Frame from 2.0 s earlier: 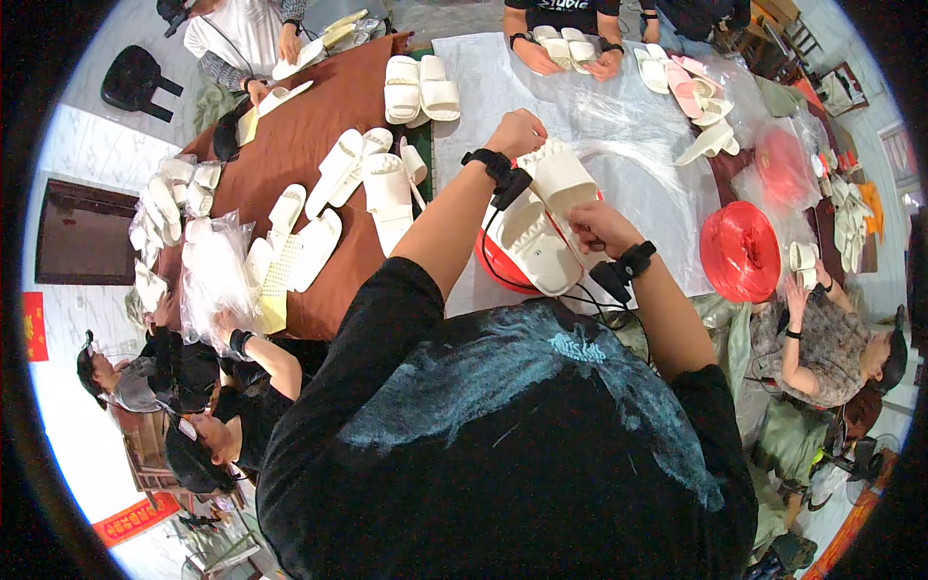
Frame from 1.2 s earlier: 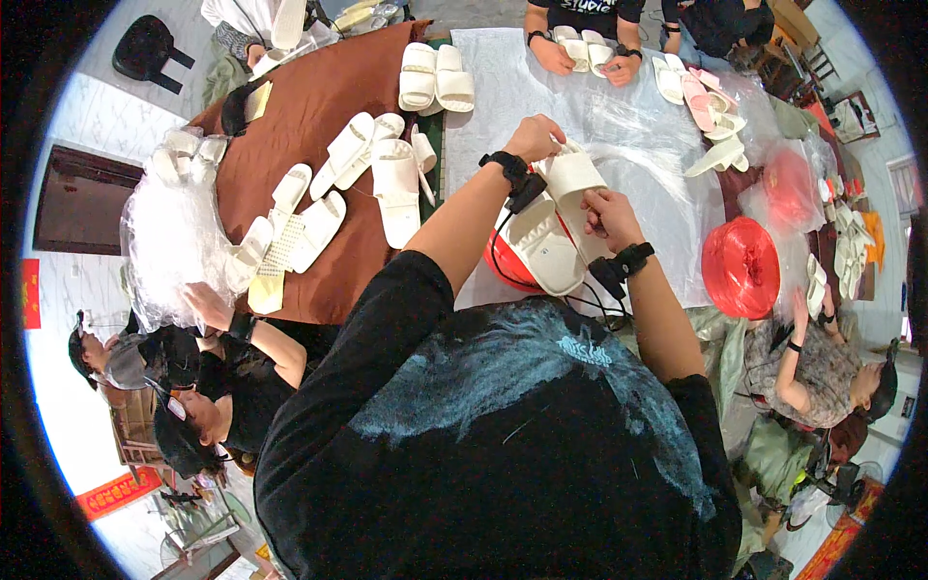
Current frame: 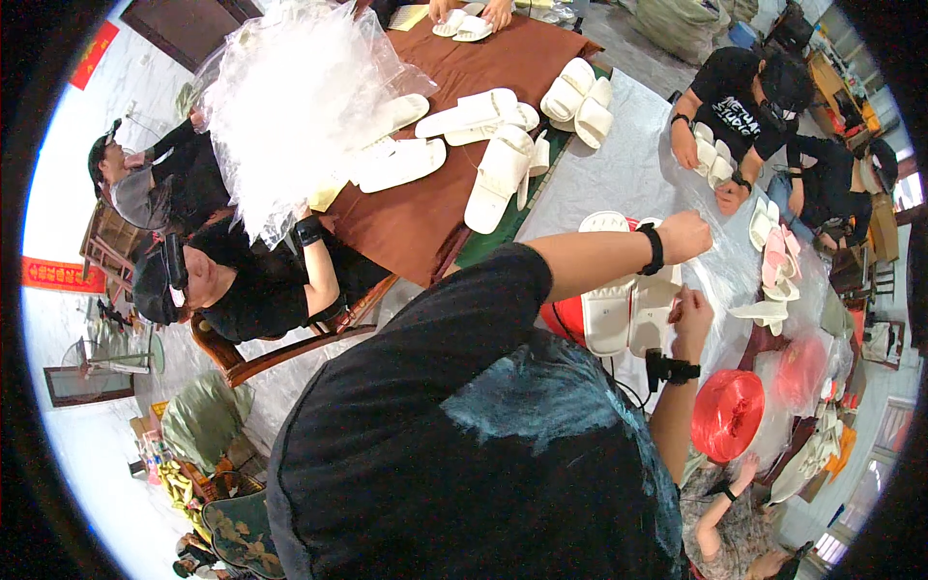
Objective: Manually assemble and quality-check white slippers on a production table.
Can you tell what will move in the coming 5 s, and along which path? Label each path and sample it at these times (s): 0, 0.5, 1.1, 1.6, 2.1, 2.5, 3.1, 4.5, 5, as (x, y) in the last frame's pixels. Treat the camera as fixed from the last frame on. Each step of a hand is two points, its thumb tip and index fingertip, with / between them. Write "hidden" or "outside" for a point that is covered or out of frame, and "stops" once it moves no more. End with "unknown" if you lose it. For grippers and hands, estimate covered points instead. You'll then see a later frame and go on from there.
bundle of clear plastic bags: (302, 113) (302, 113) (302, 113) (302, 113) (302, 113) (390, 185) (350, 160) (790, 279) (814, 406)
left hand: (693, 246)/(690, 245) (641, 246)/(643, 242) (620, 241)/(627, 232) (546, 219)/(551, 204) (458, 310)/(467, 284) (366, 197)/(358, 160) (459, 205)/(452, 166) (755, 335)/(775, 312) (715, 499)/(731, 509)
right hand: (683, 288)/(677, 295) (653, 251)/(652, 242) (655, 253)/(656, 249) (663, 273)/(669, 247) (641, 271)/(643, 234) (463, 272)/(459, 251) (436, 242)/(429, 216) (763, 349)/(755, 309) (751, 456)/(756, 431)

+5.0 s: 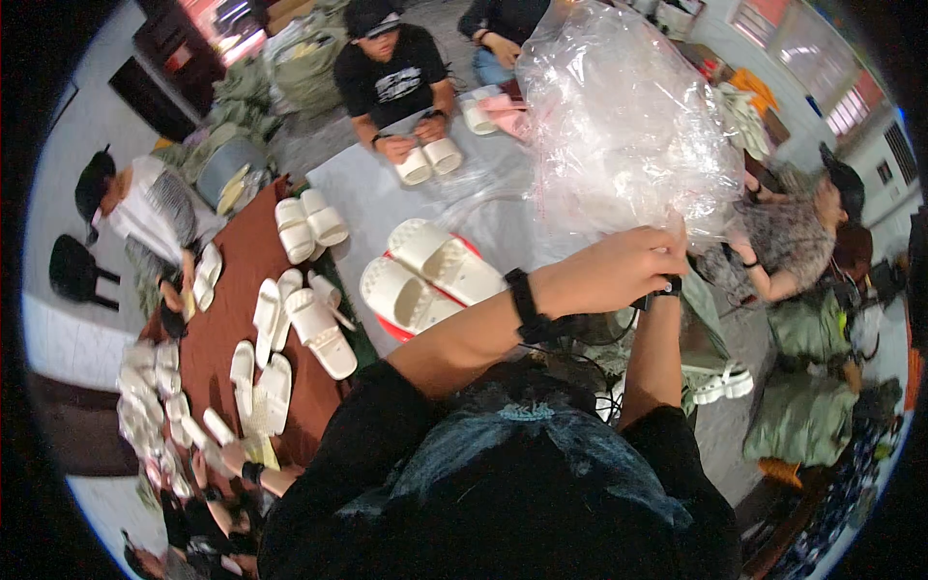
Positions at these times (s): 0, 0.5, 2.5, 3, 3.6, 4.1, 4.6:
bundle of clear plastic bags: (626, 130) (681, 162) (702, 114) (618, 47) (554, 81) (561, 81) (575, 75)
left hand: (662, 290)/(687, 272) (556, 286)/(569, 265) (510, 261)/(507, 241) (474, 299)/(469, 275) (452, 331)/(438, 311) (461, 332)/(446, 314) (467, 333)/(450, 316)
right hand: (679, 216)/(656, 202) (706, 231)/(698, 222) (698, 170)/(712, 160) (628, 96)/(646, 83) (581, 117)/(591, 100) (575, 104)/(574, 111) (596, 90)/(598, 102)

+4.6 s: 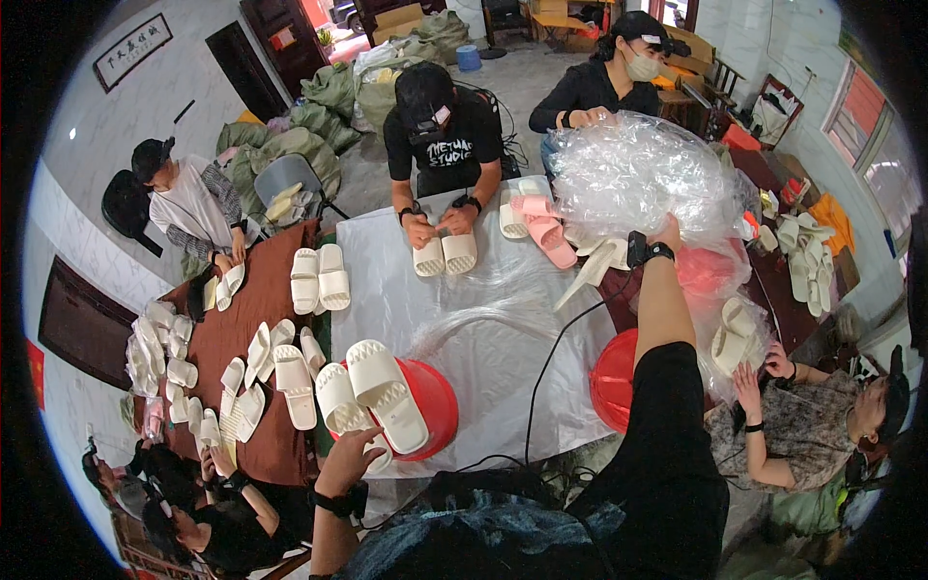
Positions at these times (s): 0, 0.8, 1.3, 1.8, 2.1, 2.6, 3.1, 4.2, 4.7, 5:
bundle of clear plastic bags: (645, 181) (680, 206) (658, 196) (589, 206) stops
left hand: (385, 454)/(380, 432) (395, 445)/(394, 422) (386, 452)/(384, 430) (388, 462)/(388, 439) (361, 474)/(360, 453) (337, 461)/(336, 443) (341, 450)/(339, 434) (274, 410)/(276, 410) (357, 435)/(356, 430) (354, 428)/(354, 426)
right hand: (660, 211)/(662, 222) (695, 215)/(688, 223) (694, 212)/(679, 224) (692, 248)/(684, 243) (681, 294)/(671, 292) (595, 346)/(596, 335) (508, 431)/(508, 411) (442, 408)/(440, 391) (390, 398)/(387, 394) (423, 392)/(417, 389)

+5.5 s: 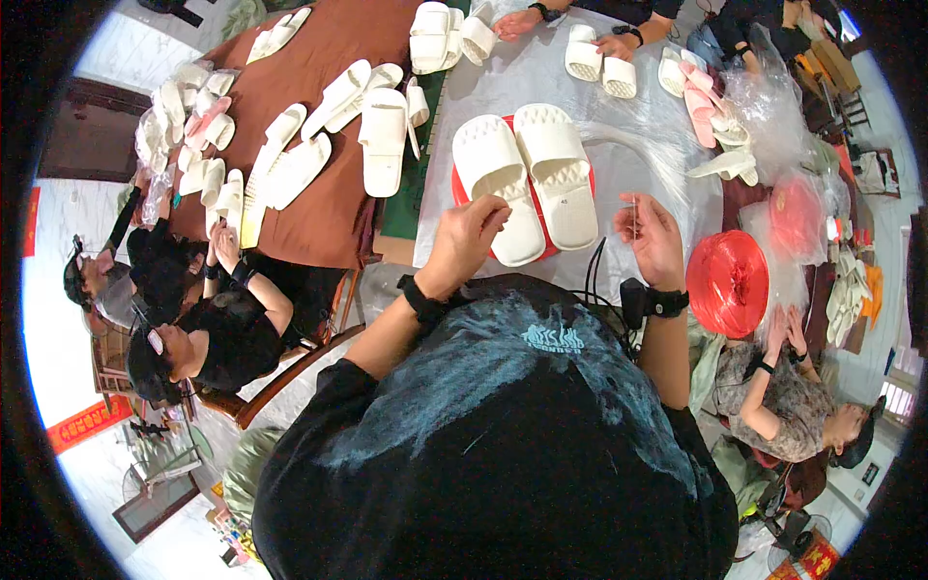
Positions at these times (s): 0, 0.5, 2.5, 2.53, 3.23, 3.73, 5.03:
thin clear plastic strip: (573, 207) (575, 207) (552, 143) (553, 143) (542, 136) (542, 100) (518, 112)
left hand: (506, 214)/(502, 212) (490, 215)/(486, 212) (503, 122)/(502, 119) (505, 123)/(503, 120) (509, 96)/(510, 94) (503, 102)/(508, 93) (472, 106)/(472, 114)
right hand: (643, 203)/(626, 200) (660, 209)/(653, 210) (602, 192)/(600, 179) (600, 192)/(599, 178) (573, 189)/(571, 182) (569, 104)/(579, 112) (564, 91)/(563, 93)

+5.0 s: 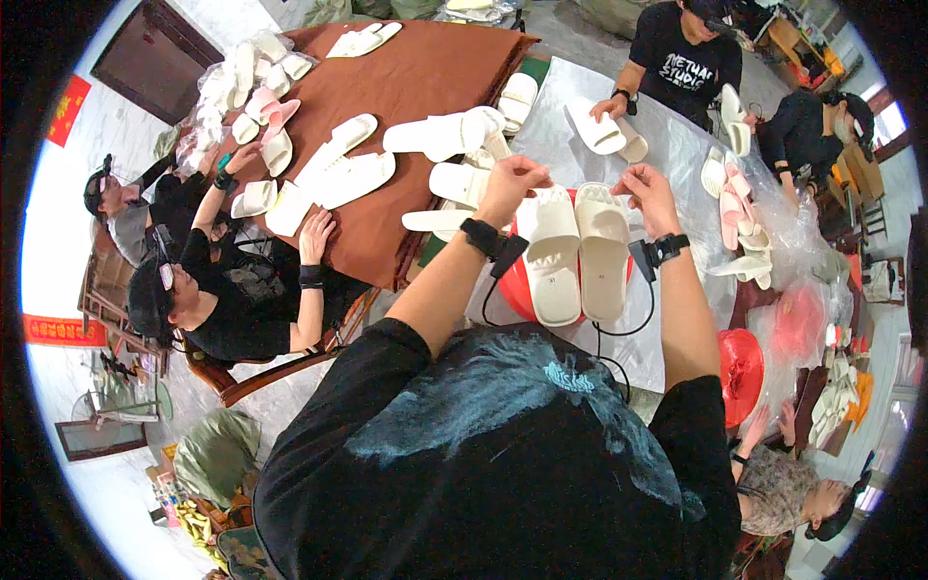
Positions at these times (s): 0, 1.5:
thin clear plastic strip: (583, 186) (601, 205)
left hand: (544, 169)/(543, 177) (594, 202)/(597, 201)
right hand: (626, 176)/(624, 178) (610, 203)/(608, 202)

